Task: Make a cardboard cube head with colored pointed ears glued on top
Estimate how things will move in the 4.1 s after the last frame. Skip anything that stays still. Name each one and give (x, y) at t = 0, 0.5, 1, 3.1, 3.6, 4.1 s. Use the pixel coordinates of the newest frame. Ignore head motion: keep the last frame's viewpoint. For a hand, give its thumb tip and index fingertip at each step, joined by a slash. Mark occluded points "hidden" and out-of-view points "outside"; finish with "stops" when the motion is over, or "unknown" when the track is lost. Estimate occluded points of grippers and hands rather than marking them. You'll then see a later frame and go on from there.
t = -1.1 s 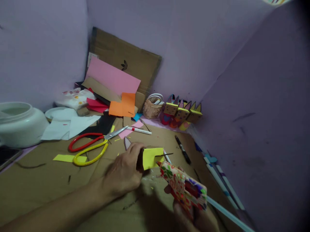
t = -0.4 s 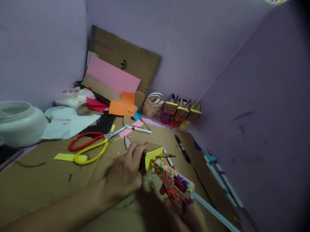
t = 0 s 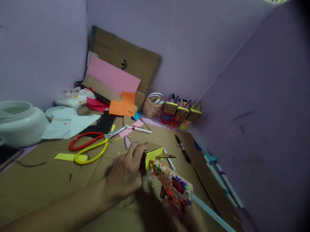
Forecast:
floral-patterned hot glue gun: (172, 184) (171, 186) (173, 184) hidden (172, 181) (187, 177)
left hand: (134, 167)/(148, 150) (136, 167)/(148, 150) (134, 167)/(147, 150) (137, 167)/(147, 150) (136, 167)/(146, 150) (146, 167)/(145, 150)
right hand: (165, 198)/(160, 185) (161, 198)/(160, 174) (164, 200)/(162, 183) unknown

